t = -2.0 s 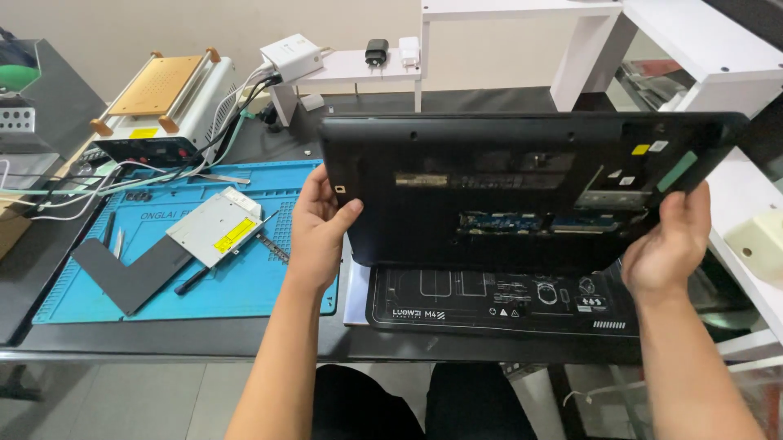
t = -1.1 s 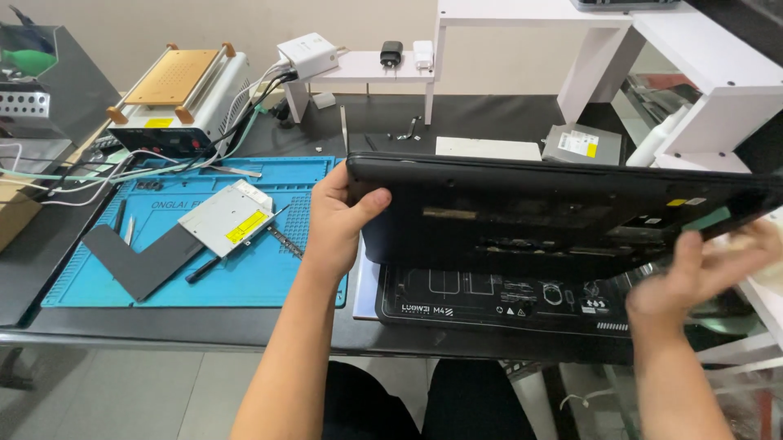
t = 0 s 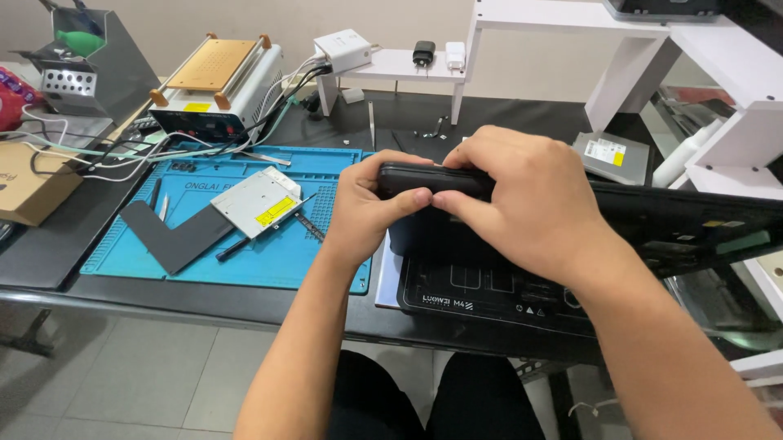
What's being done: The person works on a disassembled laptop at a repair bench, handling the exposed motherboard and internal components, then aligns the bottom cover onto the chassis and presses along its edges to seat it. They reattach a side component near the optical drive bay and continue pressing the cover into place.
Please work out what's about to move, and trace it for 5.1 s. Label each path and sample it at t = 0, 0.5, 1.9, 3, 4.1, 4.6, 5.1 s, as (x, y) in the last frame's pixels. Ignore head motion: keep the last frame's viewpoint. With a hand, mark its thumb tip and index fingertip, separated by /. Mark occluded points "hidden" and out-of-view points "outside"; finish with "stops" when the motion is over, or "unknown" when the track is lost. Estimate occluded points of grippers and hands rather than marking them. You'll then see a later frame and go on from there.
black laptop: (593, 230) (555, 234) (564, 233) (573, 224) (553, 210) (541, 190) (547, 189)
left hand: (428, 196)/(426, 170) (429, 196)/(425, 170) (423, 200)/(426, 174) (421, 183)/(425, 159) (430, 240)/(426, 222) (434, 231)/(428, 212) (430, 235)/(424, 214)
right hand: (440, 199)/(458, 172) (545, 214)/(557, 176) (677, 223)/(698, 182) outside/(754, 177) (676, 257)/(659, 235) (650, 247)/(645, 226) (662, 249)/(656, 234)

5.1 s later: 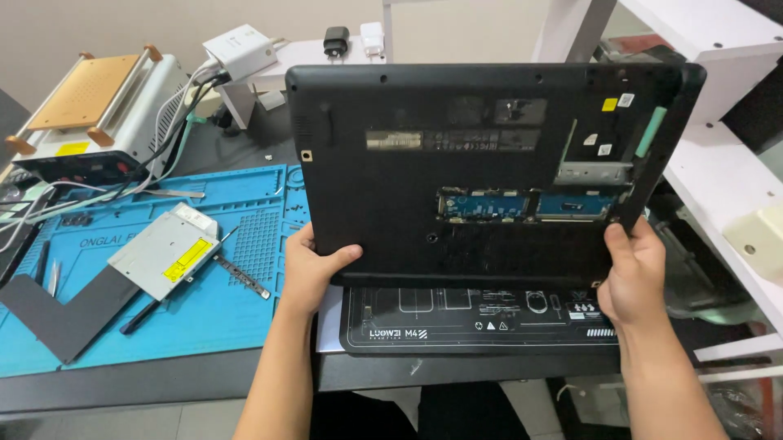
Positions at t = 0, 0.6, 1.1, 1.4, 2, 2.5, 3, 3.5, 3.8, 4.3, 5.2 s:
black laptop: (480, 177) (469, 209) (479, 277) (492, 320) (507, 351) (495, 363) (500, 366) (491, 356) (497, 335) (498, 337) (510, 346)
left hand: (358, 250)/(349, 227) (350, 257)/(351, 223) (329, 340)/(340, 293) (339, 381)/(354, 341) (344, 392)/(357, 366) (323, 381)/(356, 366) (317, 350)/(297, 300) (327, 329)/(325, 306) (325, 326)/(326, 302) (324, 329)/(327, 308) (449, 413)/(437, 371)
right hand: (611, 225)/(604, 208) (605, 236)/(587, 223) (649, 299)/(621, 278) (716, 348)/(650, 327) outside outside/(422, 434) outside/(420, 424) outside/(437, 408) (521, 425)/(521, 374) (561, 425)/(555, 376) (546, 436)/(569, 388)

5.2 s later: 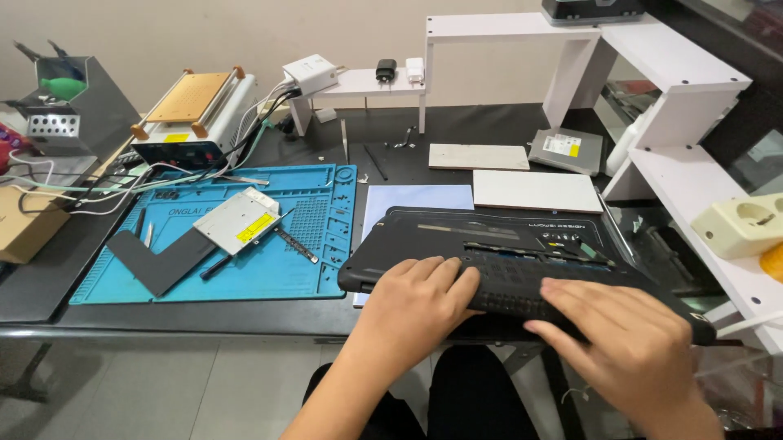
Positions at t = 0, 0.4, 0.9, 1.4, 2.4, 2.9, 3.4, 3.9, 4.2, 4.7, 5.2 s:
black laptop: (516, 263) (521, 271) (531, 273) (529, 273) (504, 271) (515, 264) (518, 262) (527, 271) (516, 263) (499, 265) (485, 284)
left hand: (471, 315)/(464, 280) (469, 317)/(470, 274) (474, 319)/(474, 279) (505, 332)/(508, 282) (483, 316)/(495, 274) (482, 307)/(495, 264) (488, 307)/(498, 263) (394, 309)/(387, 233) (376, 280)/(396, 233) (369, 260)/(384, 244) (365, 306)/(360, 276)
right hand: (541, 327)/(557, 289) (654, 342)/(659, 295) (613, 350)/(633, 312) (589, 344)/(597, 310) (612, 327)/(601, 283) (614, 361)/(634, 325) (623, 366)/(657, 333) (620, 328)/(612, 286) (631, 316)/(619, 275) (573, 325)/(545, 274) (629, 315)/(594, 267)

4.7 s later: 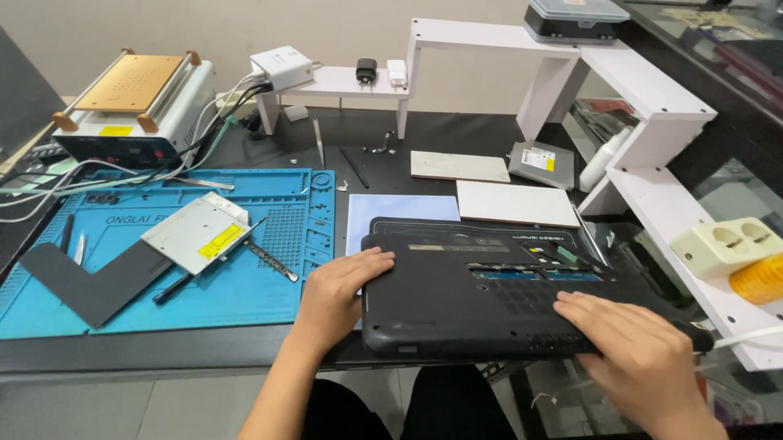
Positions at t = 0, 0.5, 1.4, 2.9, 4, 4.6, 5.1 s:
black laptop: (514, 287) (512, 306) (486, 302) (484, 220) (539, 287) (510, 332) (493, 358)
left hand: (368, 278)/(386, 261) (378, 340)/(376, 308) (384, 409)/(344, 387) (372, 259)/(364, 240) (406, 286)/(395, 267) unknown
right hand: (586, 350)/(562, 298) (636, 337)/(605, 289) (593, 325)/(572, 285) (561, 213)/(606, 157) (760, 260)/(667, 224) unknown

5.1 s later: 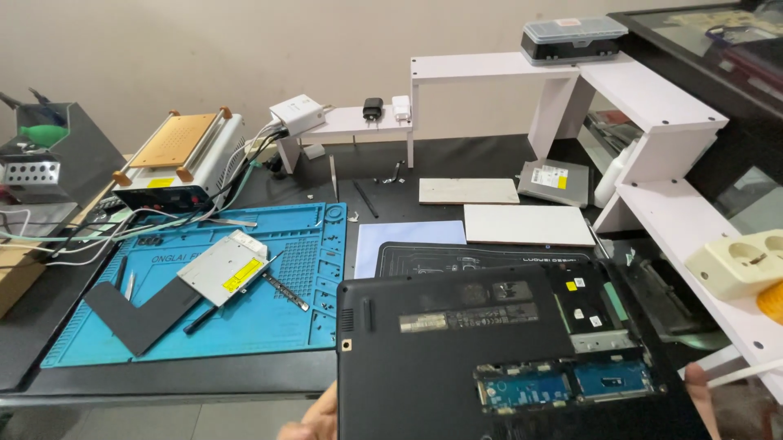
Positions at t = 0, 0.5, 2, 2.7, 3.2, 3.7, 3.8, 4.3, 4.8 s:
black laptop: (508, 385) (478, 284) (471, 272) stops
silver optical drive: (225, 266) (225, 266) (225, 266) (225, 266) (225, 266) (225, 266) (225, 266) (225, 256) (227, 241)
left hand: (371, 411)/(368, 359) (370, 285)/(368, 258) (375, 271)/(361, 253) (372, 268)/(361, 258) (372, 269)/(363, 257) (306, 265)/(293, 244) (269, 282)/(246, 243) (255, 289)/(237, 264) (250, 254)/(238, 259)
right hand: (753, 388)/(718, 347) (597, 301)/(590, 270) (552, 270)/(563, 258) (555, 275)/(566, 261) (554, 270)/(571, 261) (560, 265)/(571, 259) stops

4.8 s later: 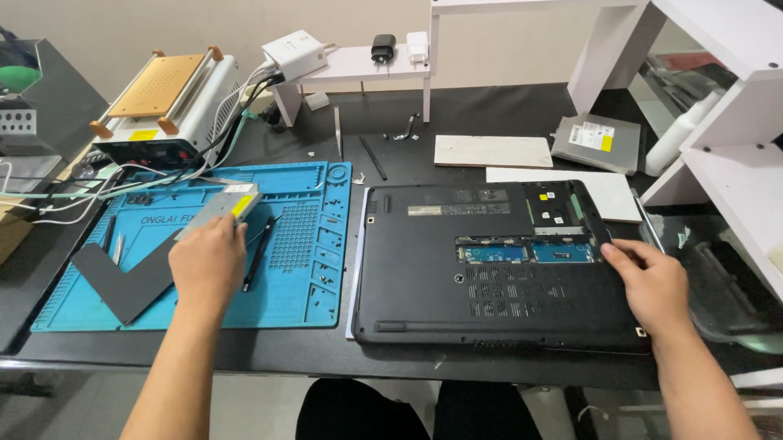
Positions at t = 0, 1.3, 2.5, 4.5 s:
silver optical drive: (223, 210) (328, 380) (514, 428) (280, 347)
left hand: (244, 227)/(231, 232) (276, 381)/(312, 370) outside/(466, 428) (241, 359)/(231, 324)
right hand: (606, 251)/(615, 244) (608, 247)/(613, 242) outside/(546, 412) (556, 417)/(549, 393)

